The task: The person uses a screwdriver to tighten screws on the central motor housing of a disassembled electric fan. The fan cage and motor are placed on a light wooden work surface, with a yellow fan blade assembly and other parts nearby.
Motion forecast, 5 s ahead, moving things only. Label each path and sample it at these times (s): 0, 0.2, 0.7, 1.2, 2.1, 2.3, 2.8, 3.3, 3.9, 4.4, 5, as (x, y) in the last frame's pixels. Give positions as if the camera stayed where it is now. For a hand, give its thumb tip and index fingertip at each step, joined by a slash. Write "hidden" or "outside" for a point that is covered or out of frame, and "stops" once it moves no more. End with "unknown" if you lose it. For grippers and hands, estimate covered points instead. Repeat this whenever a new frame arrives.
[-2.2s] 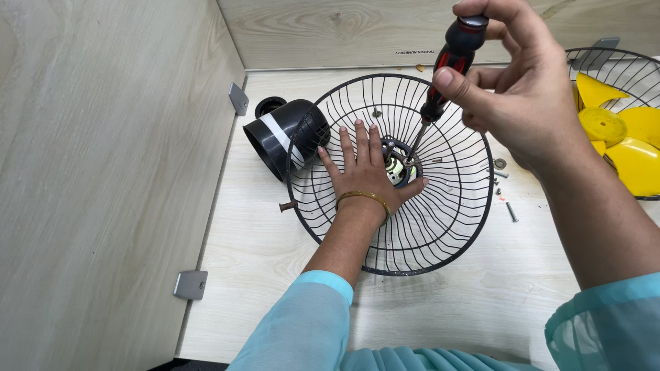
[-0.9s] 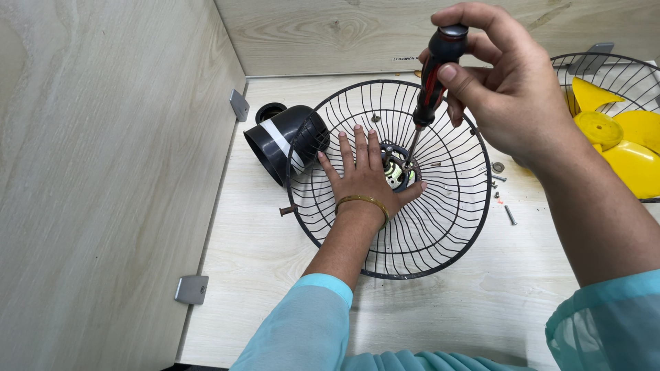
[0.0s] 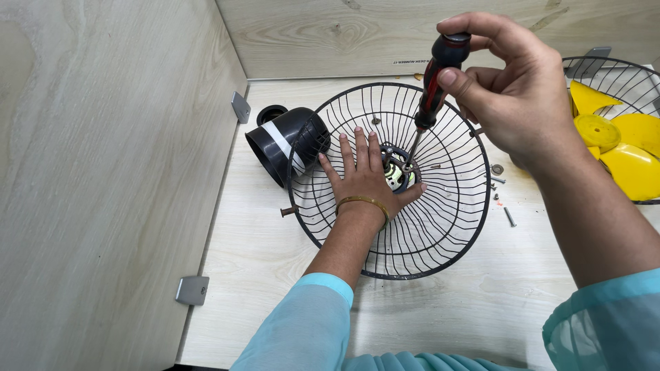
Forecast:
black and red screwdriver: (433, 93) (435, 88) (429, 95) (443, 94) (445, 96) (439, 90) (427, 85) (426, 90) (433, 85) (407, 85) (427, 85)
right hand: (443, 74)/(447, 21) (457, 68)/(453, 15) (432, 87)/(433, 34) (448, 79)/(452, 31) (451, 80)/(463, 26) (458, 74)/(453, 21) (440, 68)/(439, 14) (438, 80)/(438, 21) (433, 75)/(448, 17) (407, 77)/(417, 20) (428, 78)/(442, 4)

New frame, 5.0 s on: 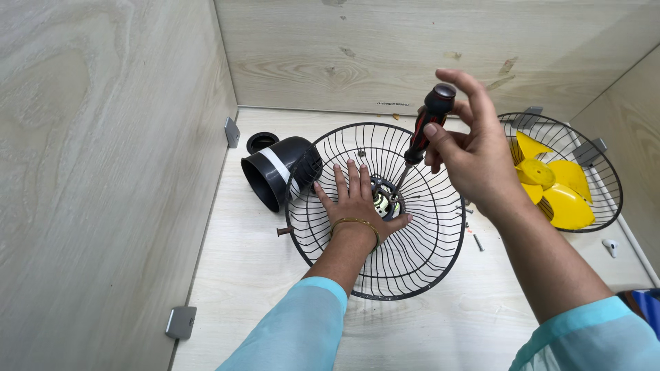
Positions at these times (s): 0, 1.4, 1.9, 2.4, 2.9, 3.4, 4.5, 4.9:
black and red screwdriver: (424, 132) (435, 145) (419, 141) (430, 140) stops
right hand: (425, 127)/(438, 72) (435, 137)/(442, 92) (427, 131)/(427, 91) (436, 129)/(449, 84) (435, 130)/(442, 90) (427, 130)/(429, 87) (427, 127)/(433, 85) (418, 132)/(435, 94)

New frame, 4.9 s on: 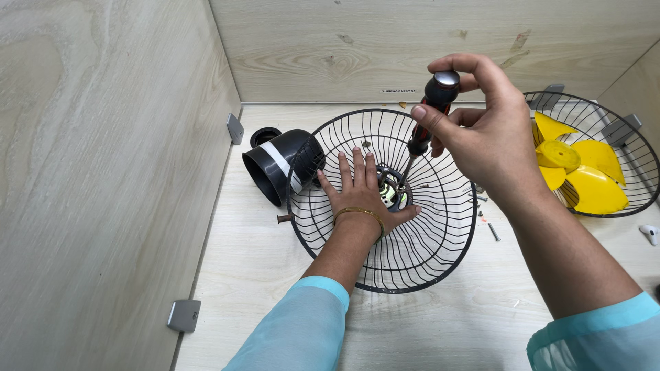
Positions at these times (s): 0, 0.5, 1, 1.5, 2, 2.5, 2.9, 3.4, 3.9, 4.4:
right hand: (417, 113)/(434, 70) (422, 107)/(450, 71) (438, 110)/(455, 59) (437, 117)/(438, 70) (425, 108)/(432, 64) (433, 106)/(435, 63) (429, 111)/(431, 68) (425, 110)/(430, 68) (418, 106)/(428, 72) (422, 114)/(431, 67)

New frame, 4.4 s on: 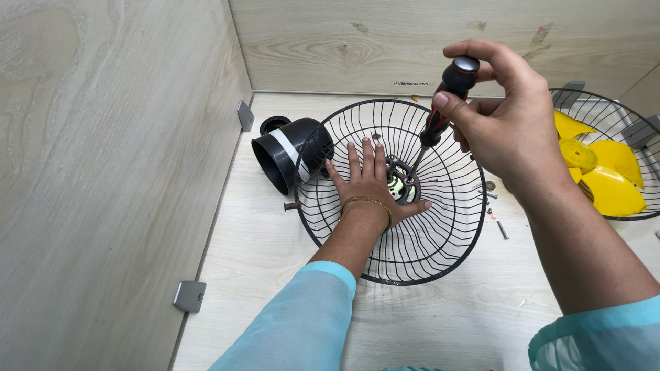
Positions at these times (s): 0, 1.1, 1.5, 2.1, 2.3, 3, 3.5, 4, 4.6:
black and red screwdriver: (441, 113) (455, 113) (449, 117) (455, 117) stops
right hand: (440, 103)/(452, 55) (451, 101)/(463, 57) (441, 102)/(471, 62) (448, 96)/(467, 64) (458, 98)/(475, 50) (440, 107)/(461, 63) (444, 107)/(465, 59) (458, 100)/(478, 60) (452, 107)/(471, 60)

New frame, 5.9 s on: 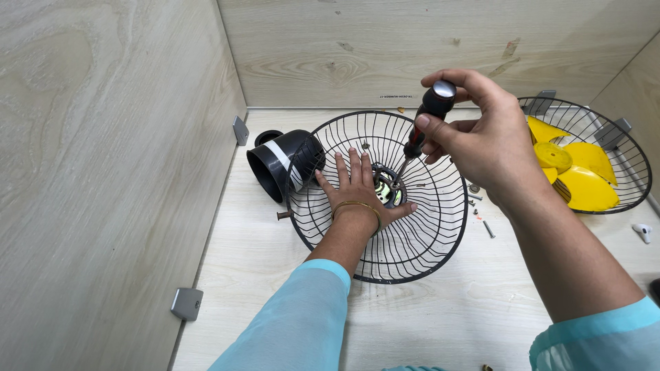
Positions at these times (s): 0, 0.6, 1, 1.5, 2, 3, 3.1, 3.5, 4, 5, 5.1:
black and red screwdriver: (423, 127) (451, 130) (467, 116) (423, 183) (422, 186) (416, 174) (423, 151) (439, 118) (428, 129) (421, 128) (422, 128)
right hand: (420, 122)/(427, 84) (455, 121)/(476, 90) (439, 126)/(447, 117) (389, 187)/(404, 183) (398, 190)/(399, 186) (392, 190)/(403, 175) (395, 163)/(414, 150) (448, 88)/(452, 77) (432, 103)/(445, 87) (418, 112)/(430, 80) (426, 120)/(426, 80)

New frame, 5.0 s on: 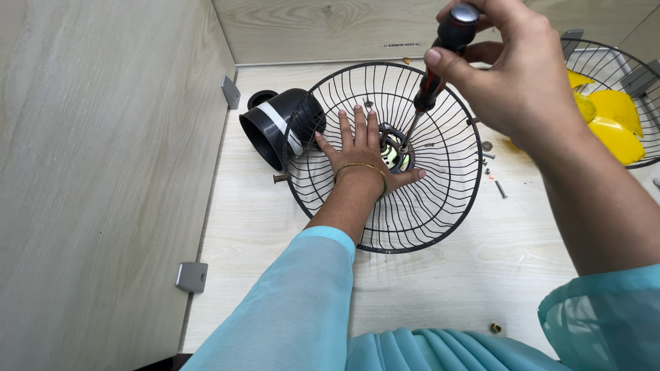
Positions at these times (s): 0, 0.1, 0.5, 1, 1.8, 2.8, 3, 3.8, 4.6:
black and red screwdriver: (436, 75) (438, 76) (424, 72) (421, 68) (428, 72) (433, 63) (431, 58) (431, 59) (426, 65)
right hand: (433, 55)/(449, 13) (442, 66)/(444, 13) (416, 61)/(419, 13) (413, 57)/(417, 1) (415, 59)/(421, 15) (424, 52)/(430, 8) (421, 34)/outside (416, 52)/(430, 1) (408, 59)/(425, 12)

